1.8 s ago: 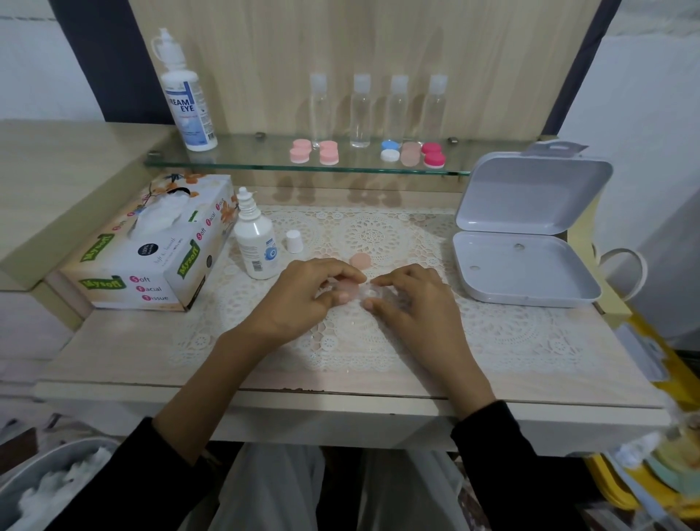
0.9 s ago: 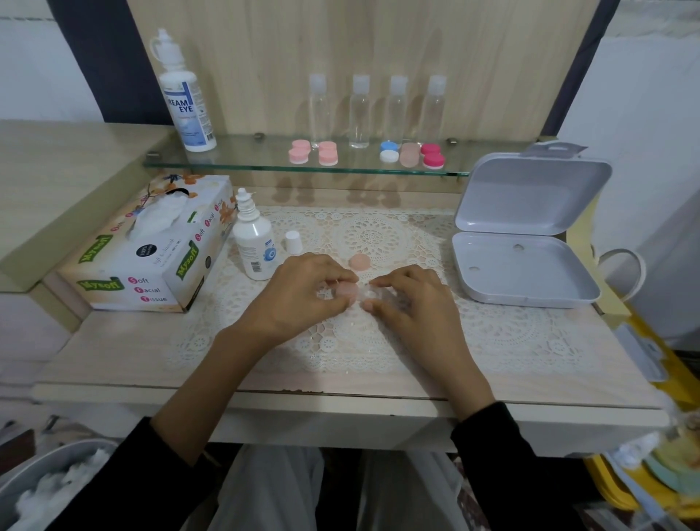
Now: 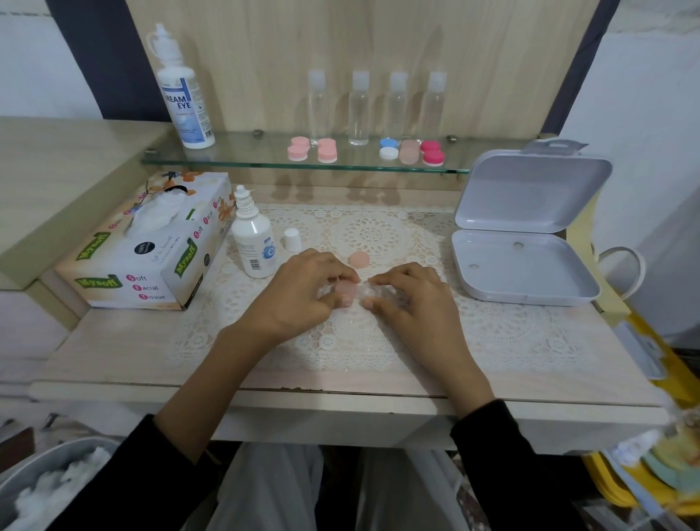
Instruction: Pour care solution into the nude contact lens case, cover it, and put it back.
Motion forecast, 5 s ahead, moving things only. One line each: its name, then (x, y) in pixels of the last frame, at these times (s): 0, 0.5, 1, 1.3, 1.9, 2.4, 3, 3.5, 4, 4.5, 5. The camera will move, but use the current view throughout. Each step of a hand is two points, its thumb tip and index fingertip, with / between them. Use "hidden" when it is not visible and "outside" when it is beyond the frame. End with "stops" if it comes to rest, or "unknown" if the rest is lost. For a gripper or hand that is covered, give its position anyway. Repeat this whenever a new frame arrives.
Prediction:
nude lens case cap: (359, 258) (359, 258) (359, 258) (359, 258) (359, 258) (372, 269) (368, 288) stops
right hand: (363, 295)/(367, 277) (362, 292)/(368, 277) (363, 293)/(367, 278) (363, 295)/(368, 277) (370, 257)/(363, 235) (379, 268)/(365, 254) (363, 296)/(367, 283) (361, 295)/(362, 283) (380, 295)/(358, 279) (359, 295)/(365, 277) (355, 298)/(367, 278)

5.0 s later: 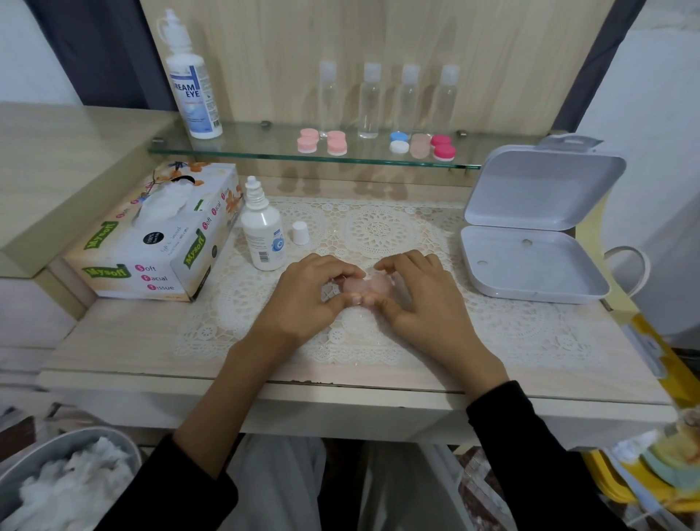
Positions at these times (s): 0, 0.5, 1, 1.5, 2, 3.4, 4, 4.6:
nude contact lens case: (366, 286) (366, 287) (367, 287) (366, 288) (371, 284) (384, 144) (368, 141) (372, 142)
nude lens case cap: (354, 285) (355, 284) (356, 285) (354, 286) (358, 279) (379, 138) (375, 137) (371, 135)
nude lens case cap: (378, 282) (378, 283) (379, 285) (378, 286) (383, 286) (389, 151) (380, 148) (373, 145)
left hand: (362, 297)/(365, 273) (362, 297)/(366, 273) (362, 296)/(366, 273) (360, 297)/(366, 273) (361, 289)/(350, 259) (355, 279)/(343, 247) stops
right hand: (365, 292)/(375, 272) (370, 292)/(373, 272) (366, 293)/(372, 275) (366, 293)/(379, 279) (366, 292)/(381, 281) (381, 152)/(386, 152) (361, 143)/(379, 139) (389, 142)/(398, 136)

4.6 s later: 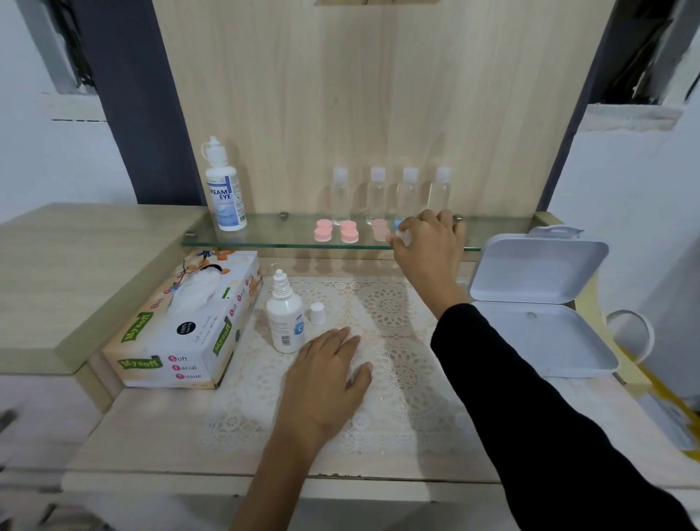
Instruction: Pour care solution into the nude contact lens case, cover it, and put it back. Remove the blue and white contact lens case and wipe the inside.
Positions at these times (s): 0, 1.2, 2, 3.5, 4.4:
translucent white lens case base: (401, 232) (391, 360) (390, 369) stops
blue lens case cap: (398, 224) (381, 357) (378, 364) (378, 364) (368, 336)
left hand: (370, 362)/(359, 326) (369, 361)/(359, 331) (380, 363)/(382, 349) (387, 369)/(379, 344) (370, 337)/(369, 317)
right hand: (396, 230)/(403, 224) (398, 359)/(388, 342) (402, 371)/(390, 352) (398, 368)/(387, 350) (405, 369)/(388, 351)

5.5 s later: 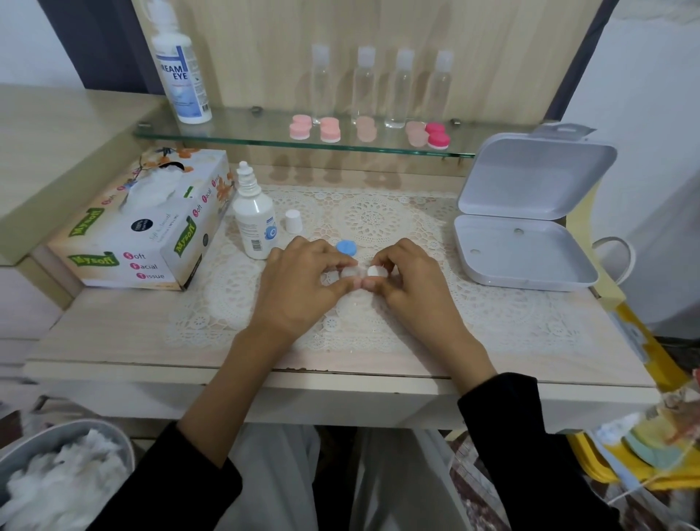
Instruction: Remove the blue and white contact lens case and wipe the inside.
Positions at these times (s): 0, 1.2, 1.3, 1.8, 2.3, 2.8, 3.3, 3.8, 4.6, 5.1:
translucent white lens case base: (363, 276) (363, 275) (363, 275) (362, 275) (362, 274) (362, 274) (363, 273) (377, 258) (505, 234) (503, 240)
white lens case cap: (376, 272) (376, 271) (377, 271) (381, 261) (371, 247) stops
left hand: (367, 273)/(359, 262) (366, 275)/(356, 259) (368, 274)/(356, 260) (363, 274)/(355, 257) (363, 272)/(356, 260) (365, 272)/(356, 260) (357, 276)/(336, 227) (356, 271)/(335, 233) stops
right hand: (361, 277)/(372, 268) (365, 275)/(370, 250) (362, 275)/(377, 257) (376, 267)/(371, 254) (368, 247)/(363, 233) (364, 272)/(370, 251) (366, 280)/(373, 261) (381, 267)/(388, 256) (504, 245)/(514, 226) (509, 250)/(512, 238)

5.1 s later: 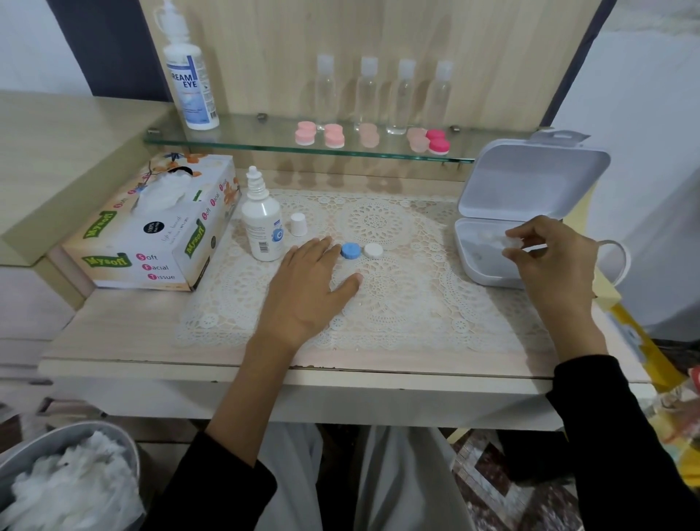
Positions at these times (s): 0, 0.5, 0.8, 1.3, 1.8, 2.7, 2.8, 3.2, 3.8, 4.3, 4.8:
translucent white lens case base: (502, 242) (496, 230) (450, 224) (366, 271) (367, 274) (368, 275) (368, 275) (368, 275) (368, 275) (381, 275) (384, 276)
white tissue: (164, 192) (164, 192) (164, 192) (164, 192) (164, 192) (164, 192) (169, 190) (177, 185) (167, 150) (345, 231) (367, 257)
left hand: (359, 271)/(339, 237) (358, 271)/(340, 237) (358, 271)/(340, 237) (339, 269)/(339, 236) (325, 261)/(339, 239) (161, 193)/(185, 176) (166, 194)/(176, 178) (167, 173)/(164, 169) (110, 92)/(106, 74) (326, 227)/(334, 208) (352, 269)/(370, 269)
right hand: (508, 252)/(511, 240) (497, 239)/(511, 227) (454, 228)/(464, 223) (376, 271)/(380, 263) (369, 283)/(384, 256) (403, 268)/(395, 255) (403, 268)/(394, 255) (403, 272)/(394, 256) (400, 276)/(387, 258) (389, 283)/(378, 266) (387, 282)/(379, 266)

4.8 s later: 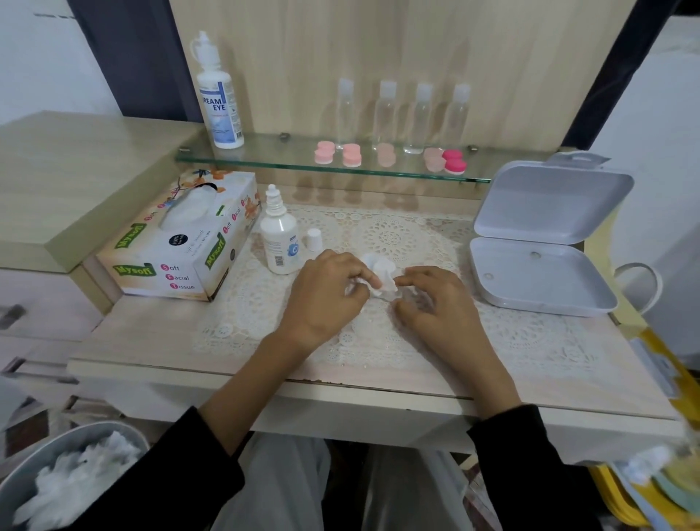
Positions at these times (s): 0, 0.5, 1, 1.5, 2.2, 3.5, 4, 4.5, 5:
translucent white lens case base: (396, 293) (392, 295) (391, 294) (390, 294) (388, 293) (376, 292) stops
white tissue: (378, 274) (377, 271) (376, 275) (370, 267) (366, 276) (355, 269) (363, 246) (407, 256) (400, 281)
left hand: (364, 285)/(382, 286) (353, 294)/(375, 285) (364, 292)/(367, 277) (375, 293)/(382, 270) (361, 281)/(362, 265) (351, 267)/(355, 271) (359, 256)/(359, 244) (371, 263)/(376, 250) (372, 296)/(370, 274)
right hand: (398, 300)/(391, 283) (397, 302)/(392, 283) (398, 301)/(388, 284) (396, 300)/(388, 284) (392, 302)/(388, 283) (391, 303)/(386, 284) (388, 295)/(387, 270) (406, 271)/(409, 263) (397, 285)/(400, 284)

